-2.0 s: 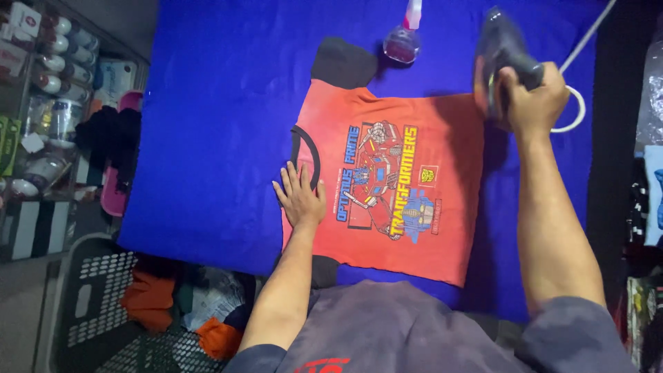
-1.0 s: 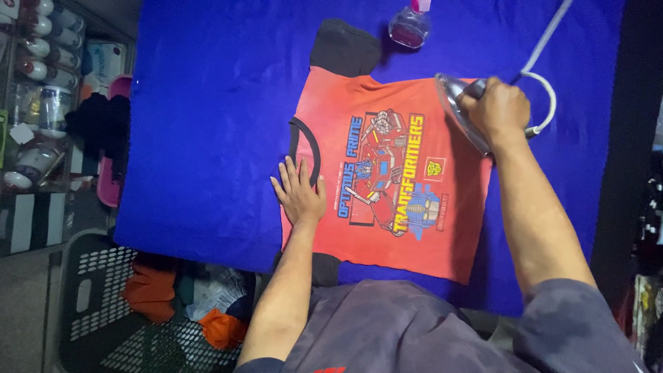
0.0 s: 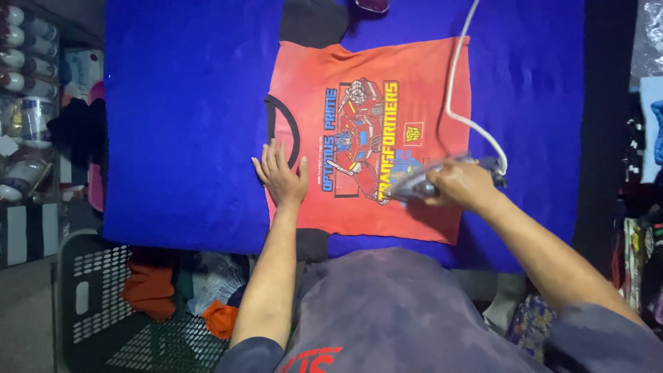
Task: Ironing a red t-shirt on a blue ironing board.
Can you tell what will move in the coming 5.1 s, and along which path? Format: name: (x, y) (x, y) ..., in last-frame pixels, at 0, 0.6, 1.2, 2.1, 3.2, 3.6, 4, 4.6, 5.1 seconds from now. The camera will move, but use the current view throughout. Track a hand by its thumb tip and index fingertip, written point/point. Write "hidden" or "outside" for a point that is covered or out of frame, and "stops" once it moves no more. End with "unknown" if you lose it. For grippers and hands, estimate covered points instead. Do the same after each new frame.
clothes iron with white cord: (440, 182) (464, 124) (459, 101) (470, 69) (449, 162) (451, 175) (451, 194) (441, 214) (423, 210)
left hand: (304, 158)/(282, 141) (308, 173)/(292, 154) (306, 172)/(292, 154) (307, 170)/(293, 151) (308, 173)/(294, 156) (313, 171)/(298, 153) (327, 187)/(323, 177) (330, 221)/(311, 186) (321, 224)/(294, 189)
right hand: (429, 199)/(441, 181) (457, 111)/(482, 113) (455, 82)/(480, 84) (462, 45)/(488, 45) (449, 144)/(470, 146) (451, 155)/(472, 159) (450, 179)/(472, 184) (429, 218)/(448, 207) (409, 211)/(427, 200)

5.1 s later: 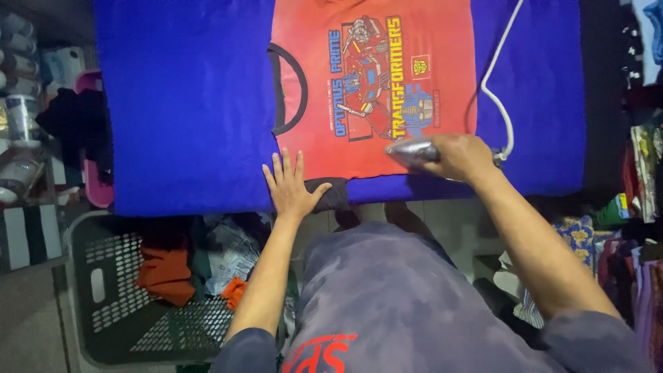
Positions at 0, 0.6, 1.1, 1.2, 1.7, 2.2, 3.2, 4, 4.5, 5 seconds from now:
clothes iron with white cord: (435, 155) (371, 156) (317, 154) (313, 143) (316, 152) (328, 151) (456, 163) (330, 163) (326, 180) (316, 172)
left hand: (330, 184)/(298, 150) (314, 179)/(289, 153) (312, 181)/(273, 160) (311, 181)/(272, 161) (313, 181)/(270, 162) (314, 179)/(272, 159) (312, 185)/(282, 167) (298, 204)/(294, 209) (291, 211)/(289, 210) (286, 214)/(285, 211)
right hand: (420, 158)/(438, 145) (353, 170)/(372, 154) (299, 168)/(315, 148) (290, 154)/(312, 140) (298, 170)/(313, 149) (310, 158)/(330, 144) (443, 160)/(467, 148) (318, 182)/(328, 160) (328, 200)/(325, 178) (306, 190)/(314, 169)

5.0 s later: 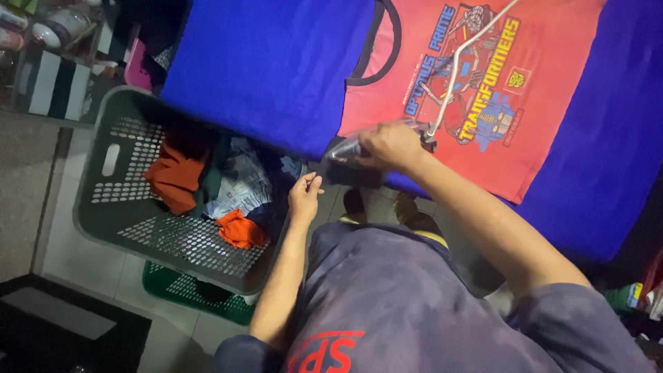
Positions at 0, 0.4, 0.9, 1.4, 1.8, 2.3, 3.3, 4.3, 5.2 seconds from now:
clothes iron with white cord: (375, 146) (373, 144) (374, 144) (381, 153) (401, 139) (422, 147) outside outside (438, 11)
left hand: (320, 177)/(317, 174) (319, 179)/(318, 170) (320, 180)/(318, 169) (320, 179)/(317, 169) (322, 179)/(318, 171) (360, 113)/(354, 92) (372, 109)/(359, 75) (365, 107)/(351, 73) (394, 62)/(384, 25)
right hand: (358, 159)/(373, 142) (354, 155)/(372, 139) (357, 154)/(375, 139) (368, 169)/(380, 152) (379, 148)/(399, 135) (403, 143)/(426, 143) outside outside (416, 7)/(437, 4)

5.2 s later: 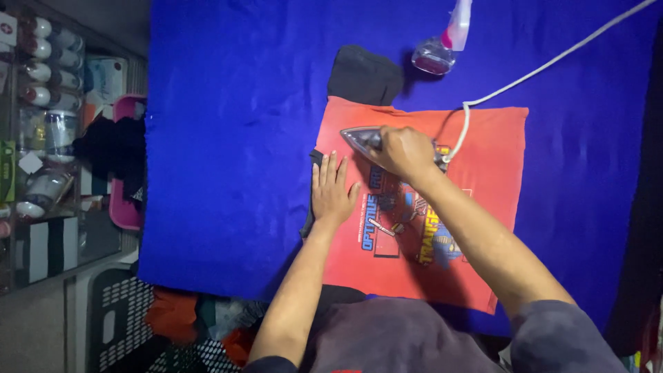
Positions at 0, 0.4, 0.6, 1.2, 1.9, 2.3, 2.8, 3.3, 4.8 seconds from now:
clothes iron with white cord: (388, 148) (496, 151) (534, 154) (378, 137) (377, 122) (377, 122) (373, 125) (359, 68) (359, 67)
left hand: (359, 182)/(343, 154) (359, 181)/(344, 154) (359, 180)/(344, 154) (335, 158)/(326, 140) (384, 67)/(378, 48) (374, 35)/(362, 19) (331, 154)/(318, 133) stops
right hand: (367, 148)/(386, 140) (484, 139)/(504, 136) (527, 141)/(556, 144) (360, 142)/(377, 134) (357, 136)/(373, 119) (358, 136)/(374, 121) (349, 131)/(374, 120) (356, 53)/(364, 51) (350, 54)/(369, 46)

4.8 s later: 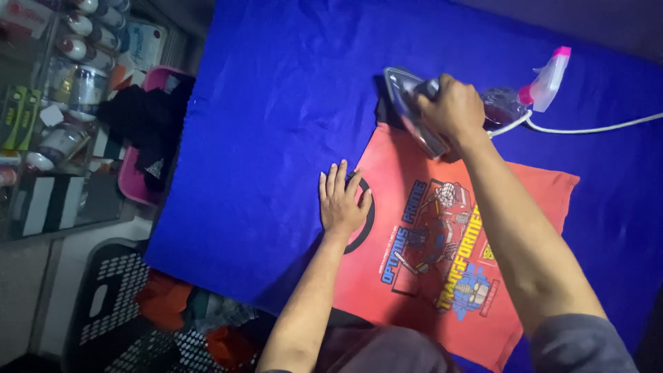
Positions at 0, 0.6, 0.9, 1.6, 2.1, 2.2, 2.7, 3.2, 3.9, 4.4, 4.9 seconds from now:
clothes iron with white cord: (423, 110) (419, 104) (413, 102) (427, 100) (407, 154) (411, 138) (419, 111) (473, 209) (624, 248) (633, 246) outside
left hand: (368, 188)/(359, 167) (367, 187)/(358, 170) (367, 187)/(357, 170) (366, 188)/(358, 171) (365, 188)/(356, 171) (365, 188)/(356, 171) (365, 189)/(356, 172) (376, 199)/(357, 173) (376, 201)/(359, 172) (384, 194)/(375, 169) (392, 198)/(381, 170)
right hand: (418, 95)/(438, 91) (406, 89)/(432, 88) (407, 96)/(428, 86) (411, 77)/(439, 80) (383, 155)/(408, 147) (386, 138)/(414, 132) (402, 99)/(428, 95) (438, 190)/(462, 189) (583, 211)/(611, 224) (593, 211)/(614, 225) (651, 128)/(661, 129)

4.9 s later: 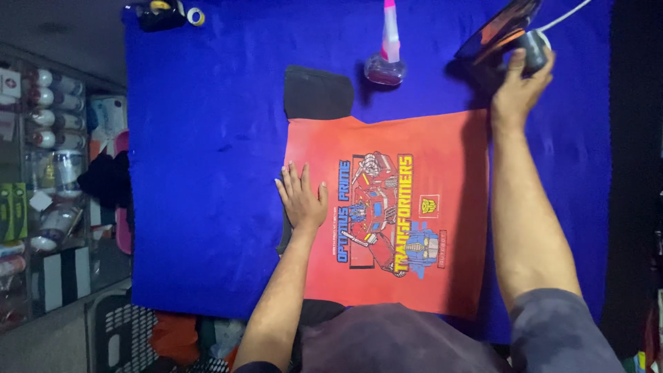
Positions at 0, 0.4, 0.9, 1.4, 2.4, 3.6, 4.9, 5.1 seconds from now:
clothes iron with white cord: (504, 41) (503, 56) (509, 70) stops
red Transformers t-shirt: (385, 212) (385, 212) (385, 212) (382, 221) (387, 231) (429, 109) (388, 164) (389, 163)
left hand: (323, 184)/(303, 163) (321, 184)/(301, 163) (291, 170)/(278, 157) (289, 166)/(280, 166) (289, 175)/(291, 174) (236, 121)/(234, 105) (330, 187)/(331, 176) (330, 167)/(325, 145)
right hand: (519, 48)/(536, 45) (510, 70)/(539, 68) (471, 158)/(495, 151) (480, 159)/(491, 158) (497, 178)/(500, 172) (604, 111)/(610, 111) (455, 209)/(458, 199) (456, 208)/(456, 194)

